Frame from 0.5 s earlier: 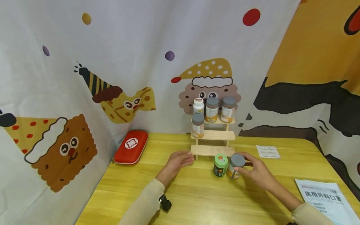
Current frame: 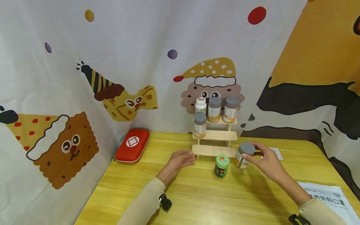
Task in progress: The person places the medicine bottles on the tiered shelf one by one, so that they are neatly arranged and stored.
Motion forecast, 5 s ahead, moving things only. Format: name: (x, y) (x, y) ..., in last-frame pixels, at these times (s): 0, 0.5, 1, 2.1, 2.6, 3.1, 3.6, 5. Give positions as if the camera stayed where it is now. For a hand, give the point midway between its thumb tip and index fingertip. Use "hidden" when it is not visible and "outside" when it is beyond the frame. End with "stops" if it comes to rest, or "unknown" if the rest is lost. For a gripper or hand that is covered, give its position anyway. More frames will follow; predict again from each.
white medicine bottle with gray cap: (245, 156) (239, 144) (230, 132) (216, 127) stops
right hand: (246, 150) (240, 137) (232, 126) (216, 122) (217, 121) (217, 121) (218, 122) (224, 154)

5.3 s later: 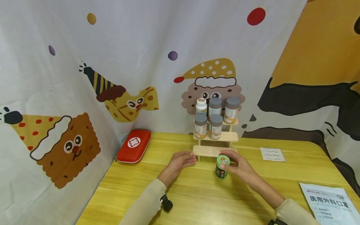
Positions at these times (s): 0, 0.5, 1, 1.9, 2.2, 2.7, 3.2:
green bottle with black label: (222, 167) (222, 167) (222, 166) (228, 149) (233, 140) (233, 131) (232, 129)
right hand: (222, 159) (221, 161) (221, 160) (230, 141) (233, 133) (235, 123) (234, 122)

